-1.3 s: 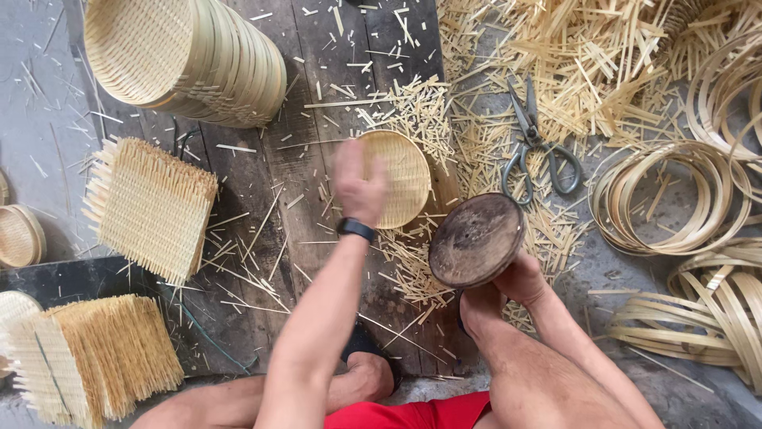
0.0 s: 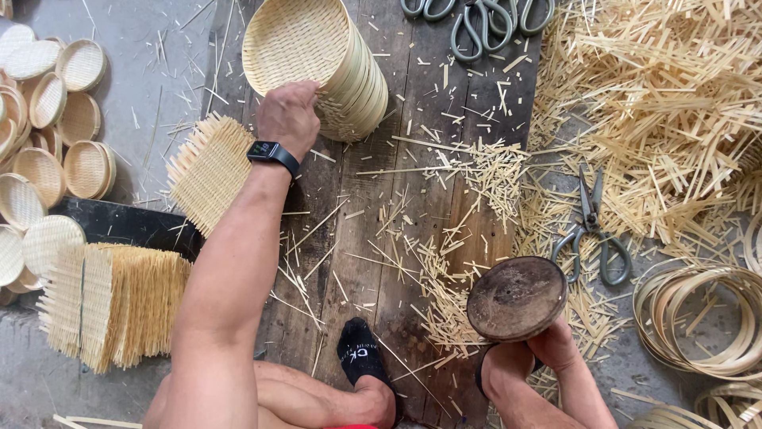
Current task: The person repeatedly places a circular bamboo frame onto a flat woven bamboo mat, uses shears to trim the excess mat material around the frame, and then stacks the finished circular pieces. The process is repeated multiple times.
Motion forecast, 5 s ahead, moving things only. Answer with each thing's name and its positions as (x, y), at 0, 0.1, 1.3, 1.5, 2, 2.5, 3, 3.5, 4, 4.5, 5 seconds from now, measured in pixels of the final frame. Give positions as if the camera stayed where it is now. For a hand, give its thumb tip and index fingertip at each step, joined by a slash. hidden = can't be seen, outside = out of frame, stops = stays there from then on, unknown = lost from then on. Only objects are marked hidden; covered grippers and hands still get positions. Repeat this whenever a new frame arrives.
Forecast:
round woven bamboo tray: (296, 45) (299, 49) (268, 9) (263, 2) (250, 24) stops
tall stack of round bamboo trays: (336, 81) (336, 81) (304, 57) (299, 50) (301, 57) stops
dark round wooden mold: (517, 298) (517, 299) (518, 295) (518, 297) (507, 270) (479, 241) (458, 236) hidden hidden hidden hidden
square woven bamboo mat: (212, 176) (212, 176) (212, 176) (212, 176) (212, 176) (221, 174) (366, 192) (461, 244) (460, 244) (458, 246) (467, 252)
left hand: (306, 95)/(317, 91) (305, 98)/(319, 93) (357, 100)/(292, 105) (353, 91)/(294, 95) (385, 160)/(342, 136) (264, 210)/(256, 203) (399, 238)/(404, 224) (416, 239)/(400, 228) (424, 248)/(403, 210) (437, 296)/(458, 261) (456, 288)/(461, 247)
right hand: (549, 311)/(524, 288) (549, 309)/(524, 287) (547, 330)/(522, 312) (541, 333)/(521, 316) (513, 310)/(508, 291) (546, 261)/(522, 262) (519, 259)/(518, 260) (499, 254)/(513, 238) (496, 255)/(515, 245) (550, 275)/(564, 268) (659, 346)/(661, 343)

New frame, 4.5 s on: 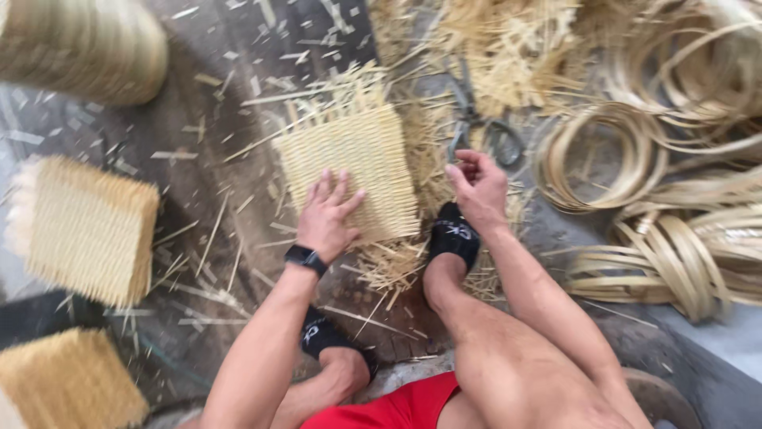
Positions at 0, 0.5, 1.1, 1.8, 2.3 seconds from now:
thin bamboo ring frame: hidden (599, 158) (518, 181) (437, 231) (426, 223)
left hand: (361, 234)/(365, 192) (369, 217)/(356, 176) (425, 145)/(418, 116) (384, 173)/(373, 204) (332, 151)/(351, 179)
right hand: (448, 166)/(458, 154) (559, 187)/(559, 184) (620, 178)/(594, 174) (472, 139)/(509, 170) (484, 133)/(463, 164)

